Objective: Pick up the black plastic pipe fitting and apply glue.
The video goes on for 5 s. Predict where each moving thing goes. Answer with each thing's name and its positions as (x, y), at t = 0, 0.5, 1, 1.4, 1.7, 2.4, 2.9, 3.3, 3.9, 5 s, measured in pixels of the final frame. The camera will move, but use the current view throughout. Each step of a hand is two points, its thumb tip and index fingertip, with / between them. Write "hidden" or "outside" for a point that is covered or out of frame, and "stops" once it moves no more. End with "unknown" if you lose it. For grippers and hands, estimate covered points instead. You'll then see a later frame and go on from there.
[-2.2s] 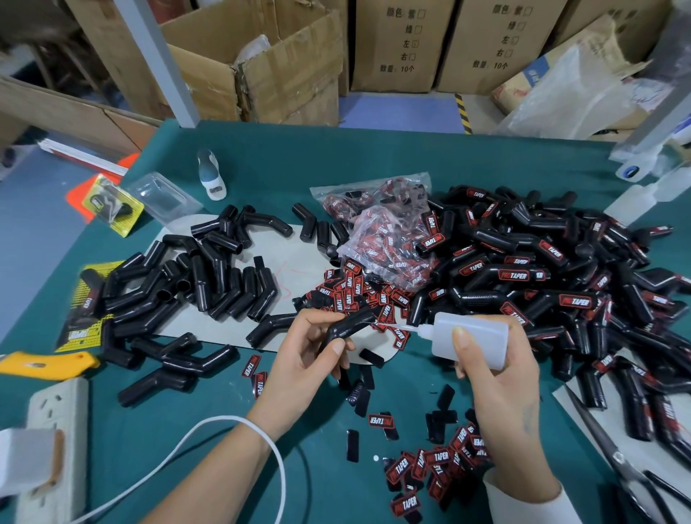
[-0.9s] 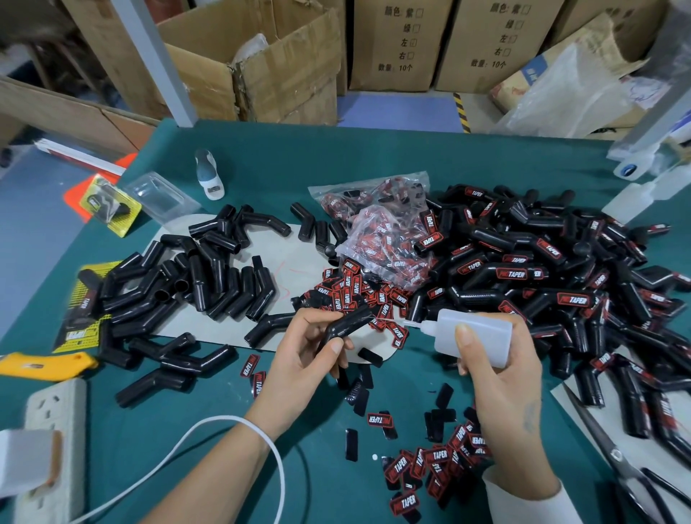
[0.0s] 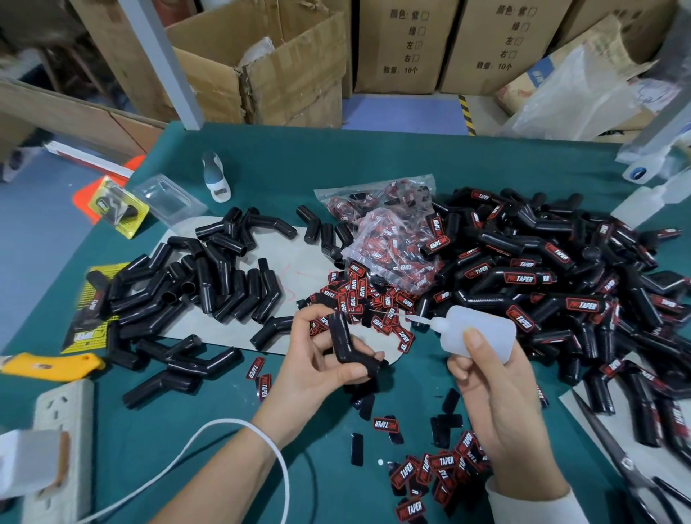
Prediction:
black angled plastic pipe fitting: (347, 350) (374, 351) (367, 331) (372, 335) (375, 336) (374, 336) (374, 336) (373, 335) (373, 335) (371, 307)
white squeeze glue bottle: (476, 334) (491, 335) (471, 352) (467, 353) (469, 353) (469, 354) (472, 354) (473, 355) (470, 355) (479, 344)
left hand: (368, 364)/(336, 317) (348, 350)/(363, 340) (345, 346)/(355, 330) (348, 349)/(357, 340) (347, 350)/(355, 347) (349, 348)/(360, 338) (348, 349)/(358, 339) (349, 352)/(366, 337) (346, 351)/(362, 336) (346, 330)/(360, 318)
right hand: (466, 334)/(463, 320) (491, 326)/(478, 323) (467, 340)/(462, 330) (465, 341)/(458, 330) (465, 343)/(461, 329) (466, 344)/(462, 329) (469, 345)/(463, 328) (470, 343)/(466, 327) (461, 346)/(461, 330) (479, 333)/(474, 319)

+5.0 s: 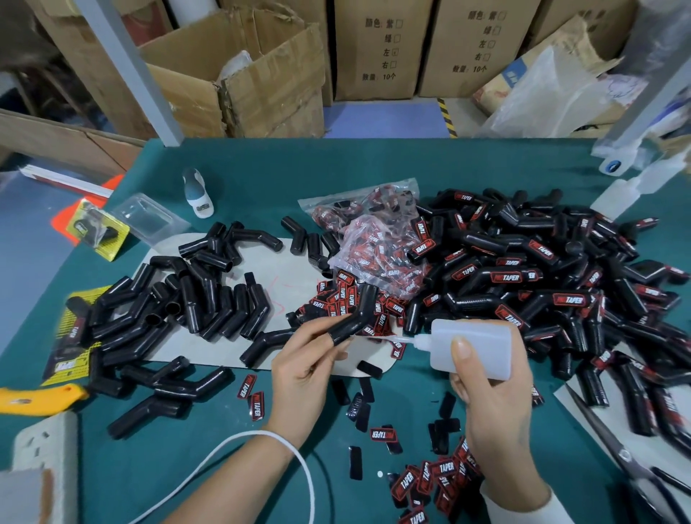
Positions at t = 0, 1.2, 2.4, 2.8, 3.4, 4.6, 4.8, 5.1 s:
white squeeze glue bottle: (469, 348) (467, 336) (472, 336) (470, 337) (475, 336) stops
right hand: (468, 338)/(463, 323) (463, 321)/(462, 310) (467, 321)/(466, 312) (466, 323)/(466, 311) (469, 325)/(471, 314) stops

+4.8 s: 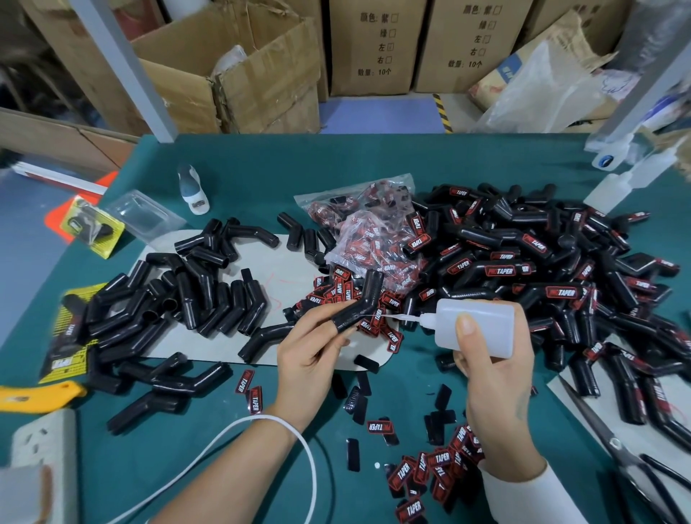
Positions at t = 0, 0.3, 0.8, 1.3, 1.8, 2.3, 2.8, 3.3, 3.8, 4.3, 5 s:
right hand: (465, 317)/(468, 306) (466, 316)/(468, 306) (461, 317)/(462, 306) (457, 315)/(459, 308) (458, 317)/(459, 307) (457, 325)/(464, 312) (453, 326)/(463, 313) (459, 324)/(468, 312) stops

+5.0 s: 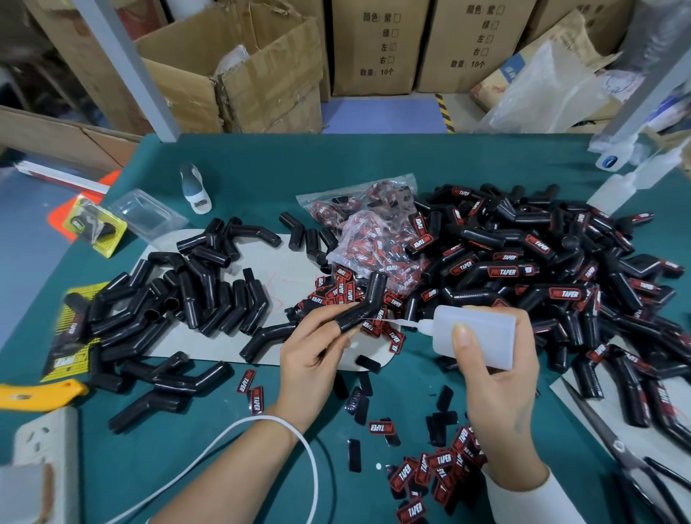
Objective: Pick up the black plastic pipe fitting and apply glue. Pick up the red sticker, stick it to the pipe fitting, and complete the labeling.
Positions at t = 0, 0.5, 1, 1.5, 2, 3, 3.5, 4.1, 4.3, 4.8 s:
black angled plastic pipe fitting: (368, 308) (372, 310) (373, 310) (370, 310) (369, 310) (344, 304) (330, 303) (334, 313) (331, 310) (328, 315)
white squeeze glue bottle: (472, 335) (465, 338) (464, 340) (464, 339) (474, 334) (475, 320) (427, 347) (431, 335) stops
left hand: (346, 324)/(354, 321) (348, 327)/(357, 317) (348, 328)/(355, 321) (349, 324)/(355, 323) (347, 324)/(354, 324) (326, 315)/(340, 302) (309, 305)/(316, 300) (315, 306)/(322, 302) (313, 308)/(318, 306) (313, 302)/(316, 295)
right hand: (464, 326)/(474, 314) (456, 327)/(466, 315) (456, 331)/(466, 317) (455, 329)/(466, 317) (466, 325)/(476, 313) (464, 317)/(473, 308) (413, 351)/(431, 339) (418, 342)/(450, 325) (386, 362)/(400, 367) (376, 359)/(370, 357)

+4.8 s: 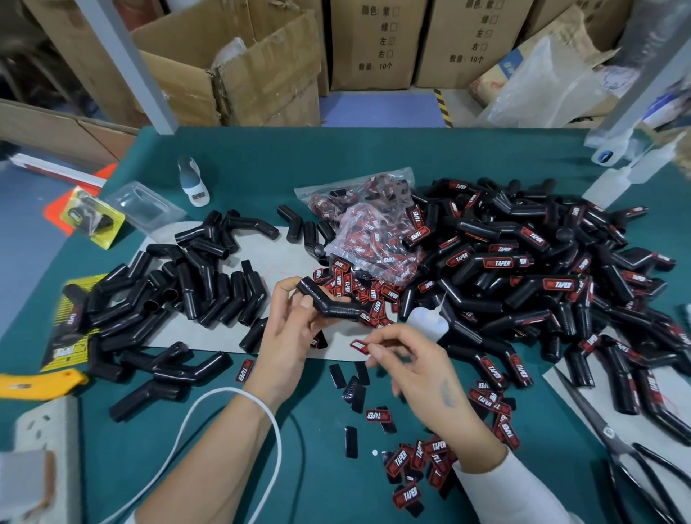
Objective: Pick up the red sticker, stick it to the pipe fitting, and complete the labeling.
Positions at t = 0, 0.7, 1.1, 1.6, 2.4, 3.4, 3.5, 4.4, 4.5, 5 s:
black angled plastic pipe fitting: (326, 306) (310, 320) (319, 328) (329, 308) (333, 315) (336, 315) stops
red TAPER sticker with black back: (362, 347) (346, 335) (344, 343) (351, 340) (364, 335) (351, 336) stops
left hand: (311, 292)/(314, 285) (303, 302)/(319, 295) (313, 306)/(333, 313) (324, 325)/(334, 295) (330, 321)/(311, 269) (342, 326)/(323, 270) (343, 327)/(323, 271) (344, 329)/(329, 271) stops
right hand: (373, 349)/(367, 346) (353, 338)/(355, 333) (353, 343)/(353, 343) (355, 344)/(361, 338) (369, 336)/(371, 338) (357, 340)/(360, 341) stops

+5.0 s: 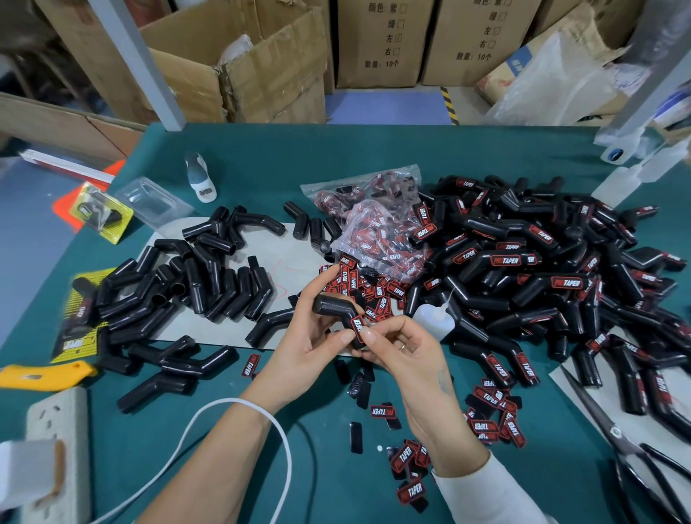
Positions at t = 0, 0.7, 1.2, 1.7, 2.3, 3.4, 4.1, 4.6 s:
black angled plastic pipe fitting: (345, 311) (345, 312) (333, 301) (350, 317) (351, 321) (345, 316) stops
red TAPER sticker with black back: (360, 330) (358, 328) (350, 319) (365, 333) (365, 338) (368, 315) (363, 317) (360, 317)
left hand: (350, 328)/(336, 270) (351, 327)/(338, 271) (348, 314)/(309, 260) (355, 327)/(337, 268) (359, 330)/(343, 276) (358, 328)/(348, 300) (359, 329)/(349, 299) (351, 323)/(347, 302)
right hand: (364, 332)/(367, 334) (362, 331)/(367, 336) (370, 331)/(365, 338) (375, 331)/(373, 326) (380, 328)/(377, 326) (383, 322)/(380, 323) (379, 326)/(377, 323) (375, 324)/(376, 323)

